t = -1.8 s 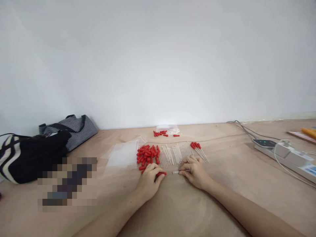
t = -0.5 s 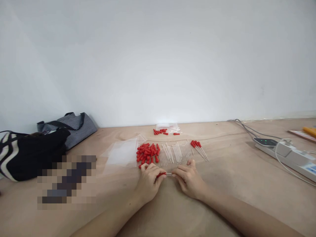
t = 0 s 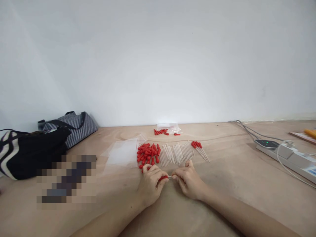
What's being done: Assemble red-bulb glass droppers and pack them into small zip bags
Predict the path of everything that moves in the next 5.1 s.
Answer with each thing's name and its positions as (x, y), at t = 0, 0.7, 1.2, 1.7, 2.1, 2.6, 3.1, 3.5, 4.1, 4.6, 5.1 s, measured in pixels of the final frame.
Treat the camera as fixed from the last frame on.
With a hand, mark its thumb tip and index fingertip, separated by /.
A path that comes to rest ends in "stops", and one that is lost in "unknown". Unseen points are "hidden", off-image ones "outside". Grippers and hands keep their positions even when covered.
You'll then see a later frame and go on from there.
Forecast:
red rubber bulb: (164, 177) (165, 175) (164, 175) (196, 141) (196, 143) hidden hidden hidden hidden hidden hidden
clear glass dropper tube: (171, 177) (172, 175) (174, 176) (202, 148) (201, 150) hidden hidden hidden hidden hidden hidden
red rubber bulb: hidden hidden hidden hidden hidden hidden hidden hidden (161, 178) (163, 175) (163, 170)
left hand: (168, 178)/(168, 182) (167, 176)/(168, 178) (166, 175)/(167, 179) (159, 171)/(160, 160) (159, 172)/(161, 166) (156, 168)/(157, 164) (158, 163)/(155, 163) (156, 159)/(155, 161) (156, 179)/(158, 177) (162, 176)/(165, 176) (163, 172)/(165, 172)
right hand: (176, 176)/(174, 181) (174, 173)/(175, 183) (176, 178)/(175, 180) (200, 147)/(201, 151) (198, 150)/(201, 154) (195, 150)/(197, 153) (196, 153)/(197, 155) (197, 154)/(197, 157) (188, 170)/(191, 173) (178, 176)/(180, 174) (179, 169)/(179, 173)

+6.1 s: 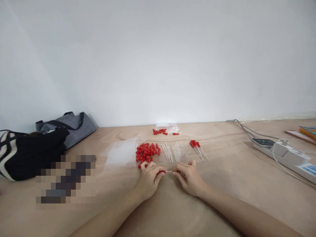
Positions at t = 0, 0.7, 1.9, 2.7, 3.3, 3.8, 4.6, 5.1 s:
red rubber bulb: (162, 172) (163, 176) (191, 144) (190, 142) hidden hidden hidden hidden
clear glass dropper tube: (171, 172) (170, 176) (196, 151) hidden hidden hidden hidden hidden
red rubber bulb: hidden hidden hidden hidden hidden (151, 169) (155, 172) (160, 172)
clear glass dropper tube: hidden hidden hidden hidden hidden (178, 166) (174, 175) (173, 172)
left hand: (163, 172)/(165, 175) (166, 176)/(167, 179) (153, 168)/(154, 164) (148, 167)/(148, 167) (147, 166)/(147, 169) (153, 168)/(153, 172) (156, 172)/(157, 175) (161, 172)/(161, 174)
right hand: (175, 172)/(175, 176) (174, 173)/(175, 183) (195, 148)/(197, 150) (191, 145)/(192, 148) (193, 148)/(190, 149) (190, 167)/(190, 169) (179, 174)/(180, 175) (177, 173)/(173, 176)

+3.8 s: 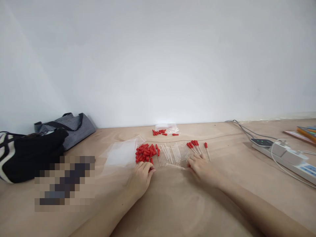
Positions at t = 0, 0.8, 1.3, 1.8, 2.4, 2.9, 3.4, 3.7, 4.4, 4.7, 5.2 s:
red rubber bulb: (151, 170) (155, 173) (160, 173) (159, 172) (161, 177) (162, 179) (160, 178) (187, 139) hidden hidden hidden
clear glass dropper tube: (177, 167) (174, 176) (172, 173) (171, 173) (171, 176) (170, 179) (172, 176) (194, 147) hidden hidden hidden
left hand: (153, 169)/(152, 173) (156, 173)/(157, 175) (160, 173)/(161, 175) (161, 173)/(162, 174) (164, 179)/(164, 180) (165, 180)/(165, 183) (165, 179)/(165, 178) (158, 174)/(157, 163) (153, 172)/(155, 169) (153, 170)/(154, 169) (154, 158)/(154, 155)
right hand: (190, 167)/(189, 170) (178, 175)/(180, 176) (177, 174)/(172, 176) (176, 174)/(172, 178) (175, 176)/(175, 181) (173, 177)/(176, 187) (176, 176)/(175, 179) (194, 149)/(193, 151) (202, 146)/(203, 146) (203, 149)/(202, 149) (194, 149)/(193, 149)

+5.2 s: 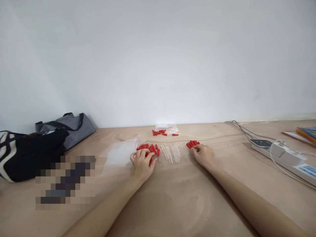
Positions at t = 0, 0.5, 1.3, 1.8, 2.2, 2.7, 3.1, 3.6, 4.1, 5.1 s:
red rubber bulb: hidden hidden (158, 177) (159, 173) (160, 171) (160, 172) (161, 174) (162, 177) (161, 176) (195, 143)
clear glass dropper tube: hidden hidden (180, 167) (177, 170) (176, 168) (171, 172) (170, 173) (170, 177) (170, 175) (201, 150)
left hand: (154, 158)/(154, 155) (159, 150)/(158, 152) (155, 181)/(158, 175) (161, 174)/(162, 176) (161, 173)/(162, 174) (161, 173)/(164, 174) (162, 175)/(164, 177) (165, 178)/(166, 181) (165, 176)/(165, 179) (155, 170)/(157, 163)
right hand: (194, 149)/(193, 150) (177, 149)/(180, 152) (184, 169)/(184, 171) (180, 173)/(177, 170) (180, 168)/(179, 172) (174, 174)/(170, 175) (176, 174)/(170, 175) (175, 175)/(172, 180) (174, 176)/(171, 179) (199, 147)/(200, 151)

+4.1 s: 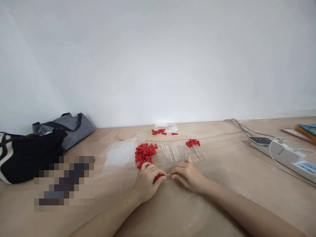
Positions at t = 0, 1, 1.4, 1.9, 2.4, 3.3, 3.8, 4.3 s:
red rubber bulb: (161, 175) (195, 142) (194, 143) hidden hidden hidden hidden hidden
clear glass dropper tube: (170, 174) (200, 149) (199, 149) hidden hidden hidden hidden hidden
clear glass dropper tube: hidden hidden hidden hidden hidden (177, 160) (178, 162) (172, 170)
left hand: (165, 175)/(165, 178) (155, 169)/(157, 163) (150, 166)/(151, 162) (152, 161)/(149, 159) (146, 153)/(149, 151) (146, 149)/(148, 148) (161, 172)/(164, 170) (161, 171)/(165, 171)
right hand: (173, 175)/(171, 178) (199, 146)/(199, 150) (199, 148)/(199, 150) (188, 148)/(189, 152) (188, 148)/(189, 150) (183, 163)/(182, 166) (183, 164)/(180, 167) (178, 172)/(175, 174)

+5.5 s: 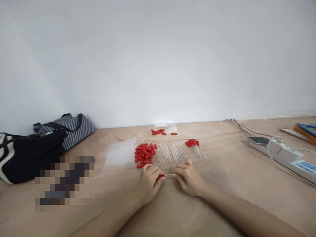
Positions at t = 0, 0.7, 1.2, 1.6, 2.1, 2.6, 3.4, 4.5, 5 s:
red rubber bulb: (161, 176) (162, 176) (163, 177) (164, 177) (162, 176) (173, 154) (197, 142) hidden hidden
clear glass dropper tube: (171, 175) (170, 175) (170, 175) (171, 176) (171, 175) (181, 158) (202, 149) hidden hidden
left hand: (164, 177)/(165, 180) (166, 179)/(166, 179) (163, 176)/(162, 183) (164, 177)/(163, 184) (164, 176)/(164, 180) (162, 174)/(162, 161) (160, 172)/(162, 166) (148, 155)/(152, 155) (152, 155)/(153, 158)
right hand: (175, 175)/(173, 179) (173, 172)/(175, 182) (174, 173)/(174, 181) (174, 173)/(175, 181) (173, 172)/(174, 180) (183, 159)/(181, 163) (200, 147)/(199, 149) (188, 149)/(189, 150) (189, 149)/(187, 150)

